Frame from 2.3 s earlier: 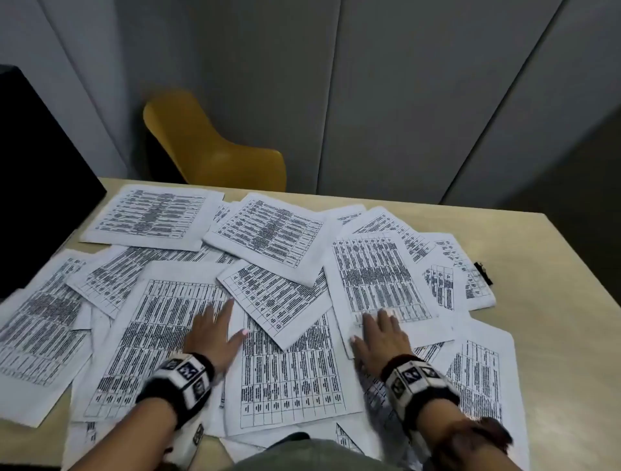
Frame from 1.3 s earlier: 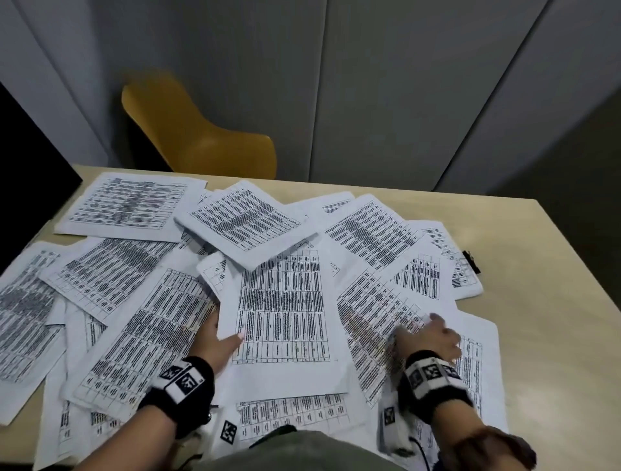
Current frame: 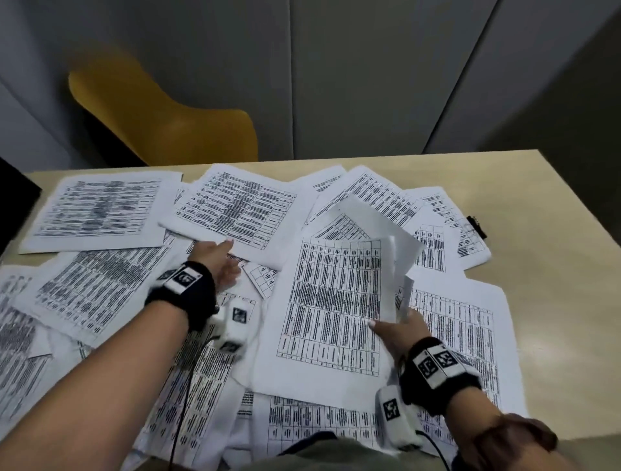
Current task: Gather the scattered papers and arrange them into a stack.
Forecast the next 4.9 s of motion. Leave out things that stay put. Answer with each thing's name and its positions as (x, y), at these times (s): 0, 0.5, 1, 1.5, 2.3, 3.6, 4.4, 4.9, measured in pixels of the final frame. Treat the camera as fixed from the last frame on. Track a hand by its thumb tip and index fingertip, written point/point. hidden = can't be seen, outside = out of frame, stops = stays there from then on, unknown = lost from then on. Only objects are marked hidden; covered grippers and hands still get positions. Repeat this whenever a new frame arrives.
stack of printed papers: (330, 311) (331, 311) (316, 308) (325, 305) (300, 309) (257, 320) (253, 328) (259, 329)
printed table sheet: (238, 211) (239, 208) (301, 303) (324, 307) (295, 314) hidden hidden hidden
printed table sheet: (194, 379) (194, 379) (194, 379) (194, 374) (168, 374) (229, 349) (226, 363) (231, 364)
left hand: (234, 242)/(225, 248) (245, 250)/(234, 253) (245, 307)/(245, 320) (183, 324)/(138, 303) (190, 319)/(189, 313) (197, 352)/(187, 356) (204, 345)/(196, 352) (210, 346)/(202, 350)
right hand: (369, 322)/(379, 319) (368, 323)/(379, 321) (374, 302)/(377, 313) (363, 324)/(372, 324) (338, 321)/(346, 310) (359, 287)/(359, 282) (380, 305)/(378, 295) (346, 288)/(354, 299)

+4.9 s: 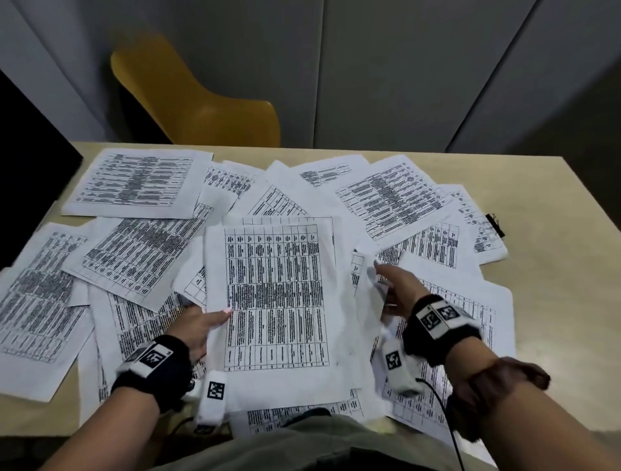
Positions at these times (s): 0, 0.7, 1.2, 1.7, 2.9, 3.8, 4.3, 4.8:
stack of printed papers: (279, 301) (277, 291) (295, 291) (281, 298) (262, 286) (338, 306) (342, 309) (372, 288)
printed table sheet: (277, 301) (275, 290) (293, 291) (279, 296) (260, 282) (338, 304) (342, 307) (372, 286)
left hand: (235, 310)/(225, 315) (232, 297)/(224, 307) (245, 300)/(232, 302) (235, 290)/(224, 303) (220, 292)/(218, 311) (285, 209)/(272, 206) (306, 213)/(296, 218) (253, 234)/(266, 231)
right hand: (366, 268)/(372, 280) (381, 329)/(370, 318) (361, 328)/(351, 319) (410, 321)/(426, 295) (416, 268)/(437, 266) (381, 311)/(392, 311) (389, 322)/(397, 315) (423, 297)/(427, 296)

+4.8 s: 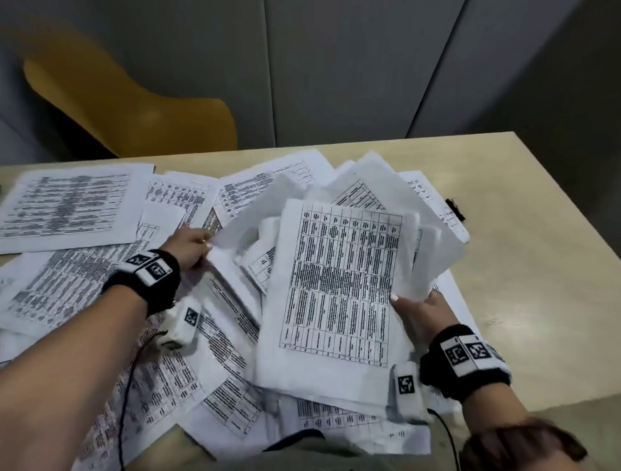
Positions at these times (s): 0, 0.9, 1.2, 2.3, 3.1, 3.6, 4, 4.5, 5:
stack of printed papers: (338, 291) (299, 307) (277, 274) (271, 278) (274, 274) (280, 268) (276, 269) (271, 274) (271, 276)
printed table sheet: (70, 206) (70, 206) (70, 206) (70, 206) (70, 206) (131, 261) (132, 246) (141, 220) (157, 217)
printed table sheet: (338, 289) (299, 304) (276, 271) (272, 273) (275, 267) (279, 261) (276, 264) (272, 271) (270, 272)
left hand: (205, 251)/(218, 245) (242, 275)/(236, 262) (129, 271)/(124, 257) (75, 297)/(21, 296) (98, 315)/(53, 307) (67, 342)/(42, 338) (50, 325)/(59, 336) (140, 267)/(84, 284) (140, 286)/(109, 277)
right hand: (389, 295)/(394, 293) (346, 317)/(355, 309) (321, 286)/(329, 277) (313, 291)/(322, 292) (306, 288)/(319, 294) (309, 287)/(316, 296) (305, 291)/(313, 295) (298, 289)/(318, 294) (303, 287)/(320, 297)

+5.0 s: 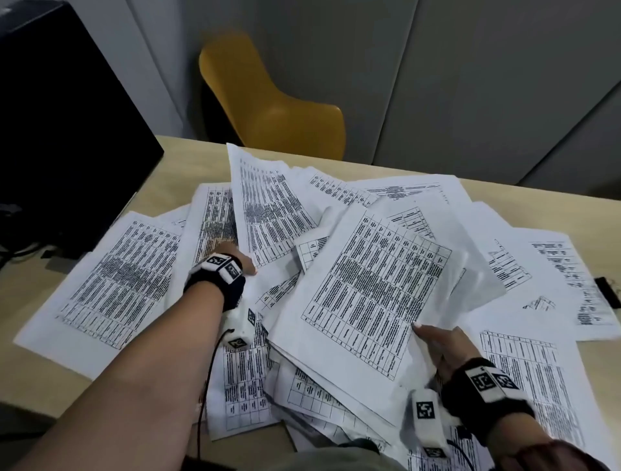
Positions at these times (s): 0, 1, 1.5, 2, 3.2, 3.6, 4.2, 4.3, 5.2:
stack of printed papers: (374, 301) (369, 303) (382, 334) (373, 304) (358, 311) (358, 311) (359, 313) (359, 314) (357, 317)
printed table sheet: (272, 209) outside (321, 244) (370, 273) (354, 314) (354, 311) (353, 313) stops
printed table sheet: (375, 296) (368, 301) (390, 345) hidden hidden hidden hidden hidden hidden
printed table sheet: (112, 288) (112, 288) (112, 288) (112, 288) (105, 295) (143, 308) (208, 329) (209, 329) hidden
printed table sheet: (215, 228) (215, 228) (215, 228) (215, 228) (215, 228) (215, 228) (215, 228) (215, 228) (227, 253)
left hand: (255, 272)/(230, 254) (140, 192)/(136, 180) (273, 281)/(256, 251) (287, 308)/(272, 269) (202, 300)/(162, 284) (200, 295)/(172, 280) (162, 274)/(137, 294) (149, 272)/(123, 298) (219, 311)/(208, 307)
right hand: (408, 324)/(423, 341) (402, 333)/(419, 331) (411, 333)/(417, 337) (418, 356)/(423, 353) (413, 348)/(422, 337) stops

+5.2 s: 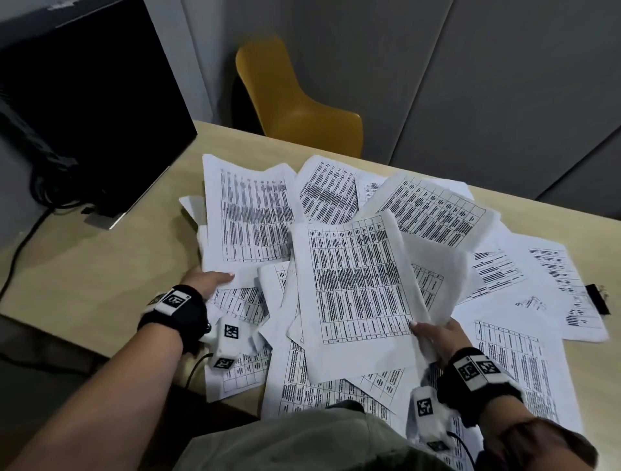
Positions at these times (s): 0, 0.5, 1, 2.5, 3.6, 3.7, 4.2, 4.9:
stack of printed papers: (359, 296) (359, 296) (362, 293) (398, 284) (401, 285) stops
printed table sheet: (252, 218) (238, 228) (203, 159) (405, 269) (404, 272) (403, 272) (414, 270) (410, 275)
printed table sheet: (328, 192) (328, 192) (328, 192) (328, 192) (329, 197) (329, 197) (321, 207) (321, 222)
left hand: (236, 273)/(225, 272) (210, 287)/(196, 289) (145, 237)/(141, 231) (337, 297)/(321, 272) (290, 230)/(258, 215) (288, 230)/(254, 218) (268, 257)/(268, 251) (297, 282)/(273, 273)
right hand: (409, 325)/(419, 326) (410, 325)/(417, 325) (410, 325)/(417, 322) (416, 336)/(425, 346) (421, 344)/(430, 355) (419, 345)/(427, 355) (426, 346)/(433, 355) (425, 348)/(430, 356)

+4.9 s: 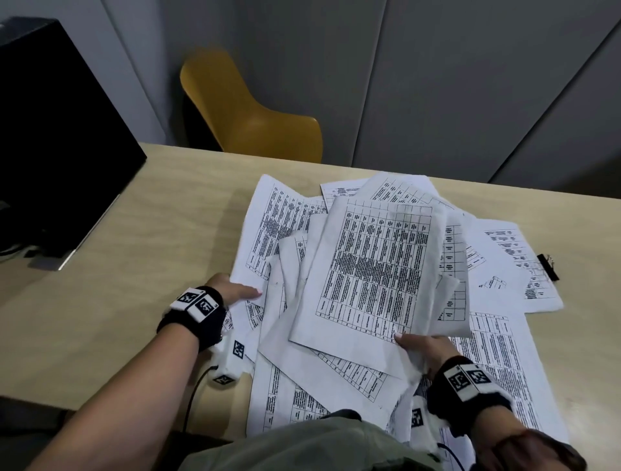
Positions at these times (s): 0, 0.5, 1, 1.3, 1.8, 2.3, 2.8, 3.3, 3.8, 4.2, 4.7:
stack of printed papers: (371, 282) (370, 283) (371, 284) (371, 286) (371, 283) (372, 283) (371, 296) (365, 293) (367, 282) stops
printed table sheet: (372, 272) (370, 275) (371, 276) (373, 276) (373, 276) (374, 276) (390, 274) hidden hidden hidden hidden
printed table sheet: (277, 233) (260, 235) (231, 201) (186, 124) (81, 62) (154, 121) (303, 224) (354, 258) (361, 252) (363, 275) (367, 281)
left hand: (265, 295)/(241, 290) (229, 294)/(211, 288) (190, 266)/(185, 264) (153, 222)/(149, 217) (146, 192)/(130, 193) (198, 217)/(186, 213) (239, 276)/(238, 260) (281, 260)/(262, 243) (250, 277)/(251, 277) (245, 301)/(245, 285) (282, 275)/(275, 273)
right hand: (397, 340)/(403, 347) (394, 341)/(404, 348) (392, 342)/(401, 349) (397, 342)/(408, 348) (397, 340)/(409, 349) (393, 342)/(401, 346) (397, 344)/(404, 346) (397, 344)/(405, 349) (393, 344)/(407, 355) (391, 347)/(397, 356) (393, 347)/(403, 360)

